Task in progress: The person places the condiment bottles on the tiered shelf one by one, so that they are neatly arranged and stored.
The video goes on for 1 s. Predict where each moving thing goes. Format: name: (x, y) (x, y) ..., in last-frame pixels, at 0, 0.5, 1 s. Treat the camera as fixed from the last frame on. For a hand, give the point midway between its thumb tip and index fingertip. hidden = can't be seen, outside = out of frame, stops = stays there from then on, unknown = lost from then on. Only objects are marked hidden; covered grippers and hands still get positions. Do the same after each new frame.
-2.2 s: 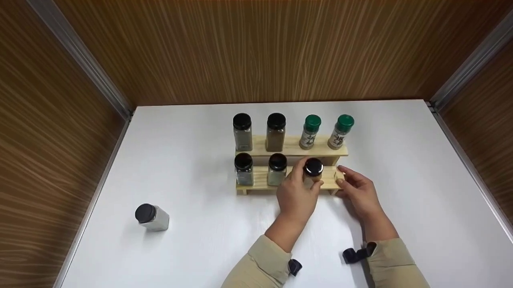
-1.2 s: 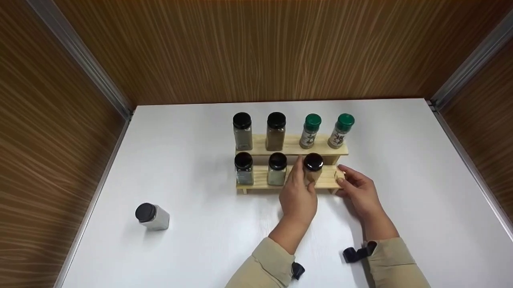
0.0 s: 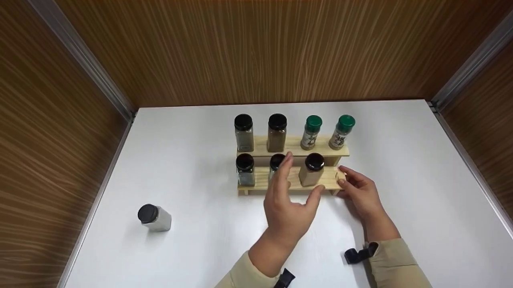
left hand: (312, 170) (297, 168) (263, 168)

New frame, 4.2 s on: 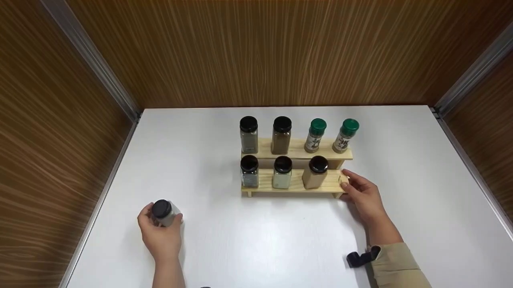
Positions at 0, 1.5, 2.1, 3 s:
black-capped bottle of whitish-grey spice: (165, 214) (204, 193) (236, 173) (269, 165)
left hand: (170, 207) (207, 186) (239, 167) (272, 158)

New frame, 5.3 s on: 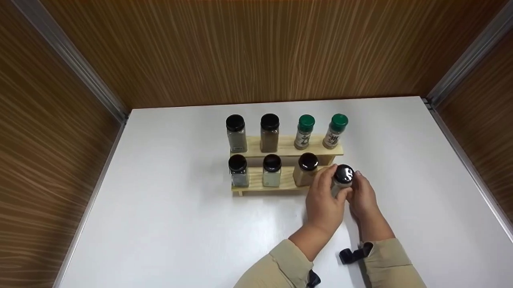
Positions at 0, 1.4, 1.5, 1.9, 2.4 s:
black-capped bottle of whitish-grey spice: (341, 181) (340, 173) stops
left hand: (348, 174) (336, 173) stops

